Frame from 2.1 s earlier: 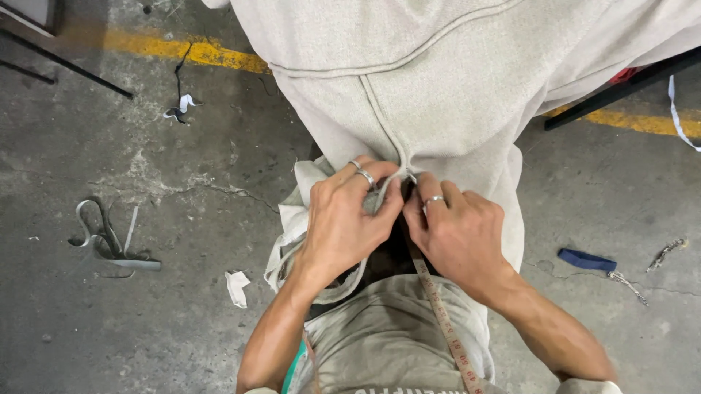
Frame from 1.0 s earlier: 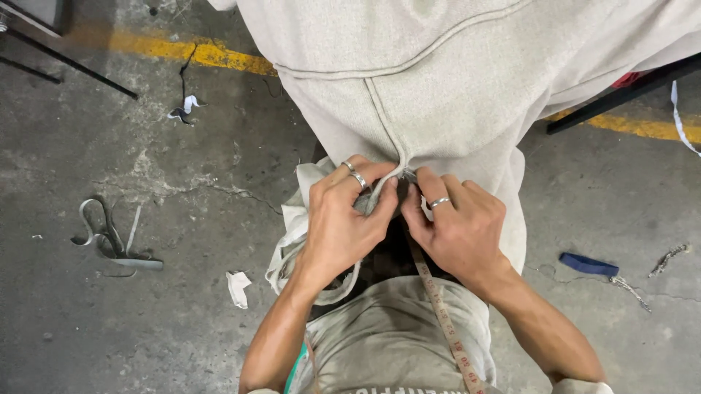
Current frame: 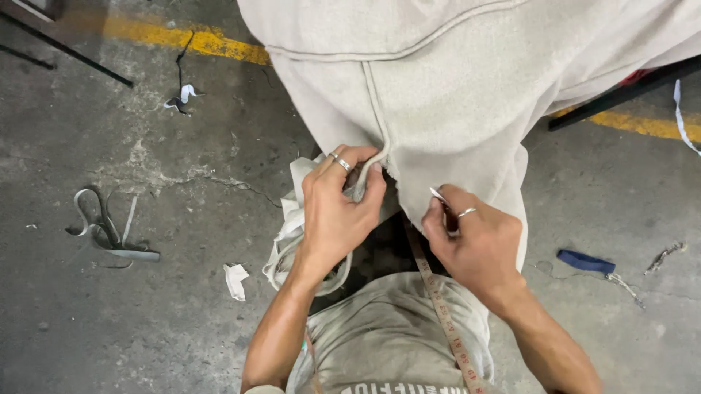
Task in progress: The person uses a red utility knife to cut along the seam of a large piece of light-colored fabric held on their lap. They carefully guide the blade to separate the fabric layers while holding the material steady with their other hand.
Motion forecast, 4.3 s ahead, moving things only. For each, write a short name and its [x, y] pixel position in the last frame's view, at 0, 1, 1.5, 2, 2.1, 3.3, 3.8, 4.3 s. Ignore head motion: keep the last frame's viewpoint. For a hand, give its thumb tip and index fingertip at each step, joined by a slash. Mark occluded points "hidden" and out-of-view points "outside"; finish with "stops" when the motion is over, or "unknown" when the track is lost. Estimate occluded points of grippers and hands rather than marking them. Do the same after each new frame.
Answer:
large light gray fabric garment: [422, 90] [424, 92] [426, 92] [425, 92] [425, 92] [422, 90] [437, 69] [452, 49]
red-handled cutting tool: [446, 208] [434, 173] [425, 183] [420, 177] [419, 176] [443, 170] [461, 215] [473, 247]
left hand: [376, 166]/[382, 157] [395, 162]/[394, 161] [397, 159]/[401, 159] [400, 159]/[402, 162] [400, 160]/[402, 163] [396, 175]/[378, 155] unknown
right hand: [434, 199]/[437, 189] [418, 163]/[417, 161] [424, 174]/[423, 159] [426, 174]/[420, 157] [425, 172]/[420, 156] [425, 161]/[430, 149] unknown

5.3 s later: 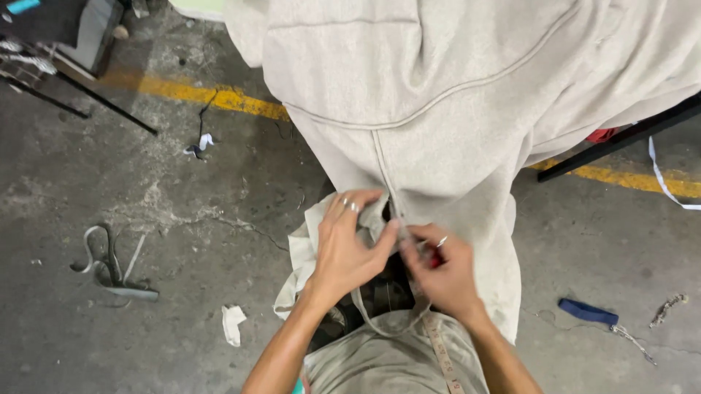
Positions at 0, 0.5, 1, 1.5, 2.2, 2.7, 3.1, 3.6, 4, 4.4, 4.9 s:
red-handled cutting tool: [430, 254] [427, 228] [451, 231] [416, 226] [438, 235] [415, 216] [413, 213] [426, 217] [453, 219] [424, 229] [414, 209]
left hand: [391, 222]/[382, 197] [391, 209]/[395, 200] [401, 208]/[399, 201] [401, 210]/[402, 208] [392, 204]/[394, 199] [397, 207]/[400, 204] [396, 211]/[399, 207] [392, 201]/[390, 197] [395, 200]/[396, 198] stops
right hand: [401, 244]/[401, 233] [402, 213]/[405, 206] [425, 230]/[432, 208] [420, 221]/[419, 212] [434, 233]/[433, 222] [417, 213]/[416, 206] [415, 215]/[413, 205] [402, 206]/[402, 202] [423, 212]/[444, 197] [420, 214]/[418, 206] [417, 207]/[414, 198]

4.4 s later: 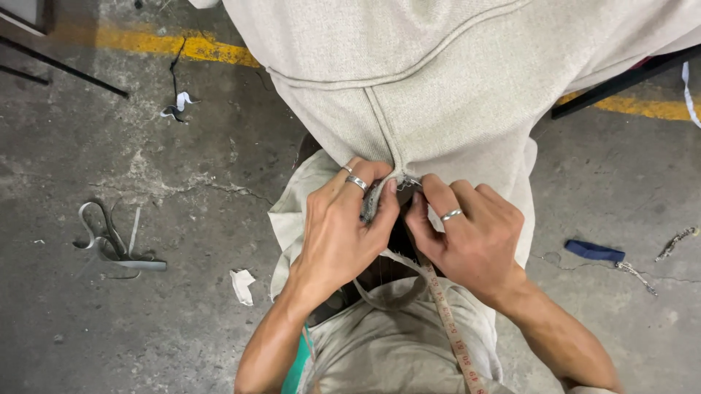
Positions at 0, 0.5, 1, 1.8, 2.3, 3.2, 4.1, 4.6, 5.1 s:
large light gray fabric garment: [425, 104] [422, 106] [420, 106] [421, 104] [453, 77] [448, 92] [443, 101] [445, 102] [436, 99]
red-handled cutting tool: [429, 210] [416, 187] [416, 190] [441, 197] [461, 201] [490, 202] [451, 190] [452, 183] [465, 187]
left hand: [390, 182]/[393, 178] [391, 183]/[395, 178] [386, 180]/[392, 175] [390, 177]/[389, 168] [417, 196]/[412, 192] [429, 170]/[432, 165] [427, 165]/[434, 172] [429, 166]/[436, 175] [419, 172]/[419, 171]
right hand: [424, 192]/[421, 183] [420, 184]/[416, 174] [424, 188]/[420, 180] [416, 173]/[415, 172] [429, 185]/[432, 193] [462, 192]/[471, 172] [450, 180]/[449, 171] [450, 178]/[452, 167] [429, 174]/[430, 167]

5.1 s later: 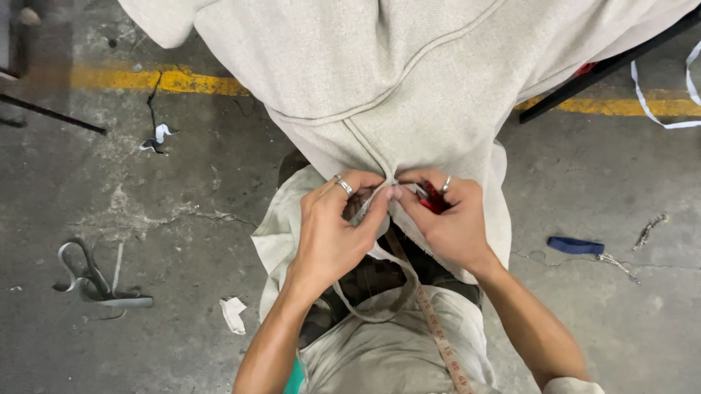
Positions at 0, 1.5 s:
red-handled cutting tool: [430, 198] [390, 203]
left hand: [385, 189]/[385, 188] [366, 199]/[366, 195]

